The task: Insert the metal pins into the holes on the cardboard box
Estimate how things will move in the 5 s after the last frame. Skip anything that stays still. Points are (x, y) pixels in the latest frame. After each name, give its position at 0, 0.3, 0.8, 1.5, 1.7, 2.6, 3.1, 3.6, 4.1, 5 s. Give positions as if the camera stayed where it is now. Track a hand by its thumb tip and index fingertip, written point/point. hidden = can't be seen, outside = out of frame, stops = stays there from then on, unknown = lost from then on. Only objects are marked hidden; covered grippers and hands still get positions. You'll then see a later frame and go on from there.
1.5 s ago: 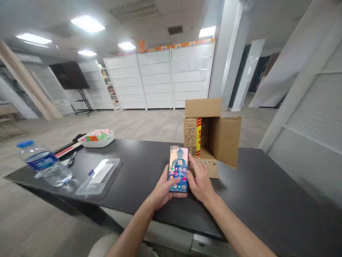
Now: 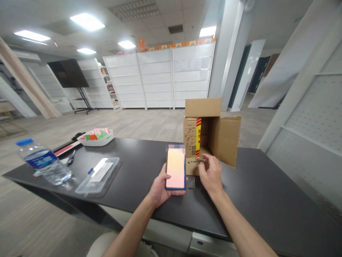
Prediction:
smartphone: (176, 168) (173, 166) (168, 160) (165, 159) (164, 160) (165, 160) (157, 163) (163, 165) (163, 165) (166, 167)
left hand: (172, 177)/(173, 162) (171, 174)/(170, 160) (167, 168)/(166, 155) (172, 169)/(165, 159) (171, 169)/(165, 159) (169, 167)/(164, 157) (156, 160)/(161, 159) (157, 160)/(165, 158) (159, 161)/(165, 158) (161, 161)/(169, 160)
right hand: (202, 163)/(202, 156) (203, 165)/(202, 162) stops

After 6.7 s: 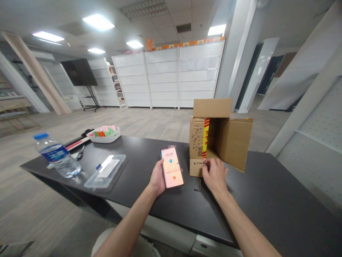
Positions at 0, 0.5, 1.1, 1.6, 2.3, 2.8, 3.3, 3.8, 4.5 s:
left hand: (166, 160)/(175, 158) (168, 164)/(172, 157) (173, 175)/(172, 158) (172, 173)/(172, 156) (177, 184)/(176, 158) (173, 176)/(174, 157) (162, 158)/(176, 157) stops

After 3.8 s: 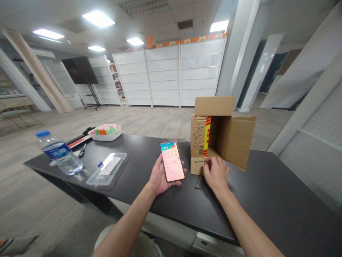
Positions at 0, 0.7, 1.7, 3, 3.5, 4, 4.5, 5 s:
smartphone: (173, 162) (174, 162) (176, 159) (176, 159) (171, 159) (168, 159) stops
left hand: (164, 156)/(179, 157) (166, 157)/(182, 159) (177, 181)/(176, 156) (181, 178)/(176, 156) (166, 157)/(174, 155) (162, 155)/(173, 152) stops

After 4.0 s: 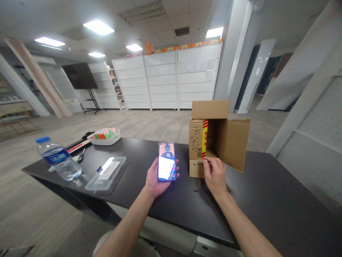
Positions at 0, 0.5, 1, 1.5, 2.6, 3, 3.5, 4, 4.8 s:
smartphone: (167, 162) (166, 163) (165, 163) (165, 163) (157, 169) (156, 164) (148, 165) stops
left hand: (161, 158)/(172, 155) (159, 159)/(170, 156) (158, 159)/(169, 156) (159, 158)/(170, 156) (157, 164)/(151, 160) (163, 168)/(154, 161) (161, 167)/(161, 162) (190, 178)/(193, 178) (191, 184)/(194, 184)
right hand: (206, 162)/(204, 160) (205, 162)/(204, 160) (206, 162)/(204, 160) (206, 162)/(204, 160) (209, 163)/(206, 161) (206, 167)/(203, 163) (210, 186)/(203, 181) (209, 191)/(200, 188) (206, 192)/(197, 189)

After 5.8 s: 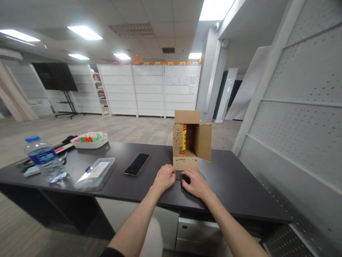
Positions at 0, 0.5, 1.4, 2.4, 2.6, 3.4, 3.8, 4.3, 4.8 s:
left hand: (172, 173)/(174, 176) (174, 175)/(176, 178) (174, 177)/(177, 179) (177, 182)/(178, 179) (178, 181)/(179, 179) (180, 179)/(177, 177) (180, 177)/(177, 176) (182, 180)/(178, 175) (182, 181)/(178, 175)
right hand: (184, 181)/(181, 176) (184, 181)/(182, 177) (184, 182)/(181, 177) (186, 182)/(180, 177) (187, 181)/(181, 177) (189, 169)/(186, 166) (186, 163)/(185, 159) stops

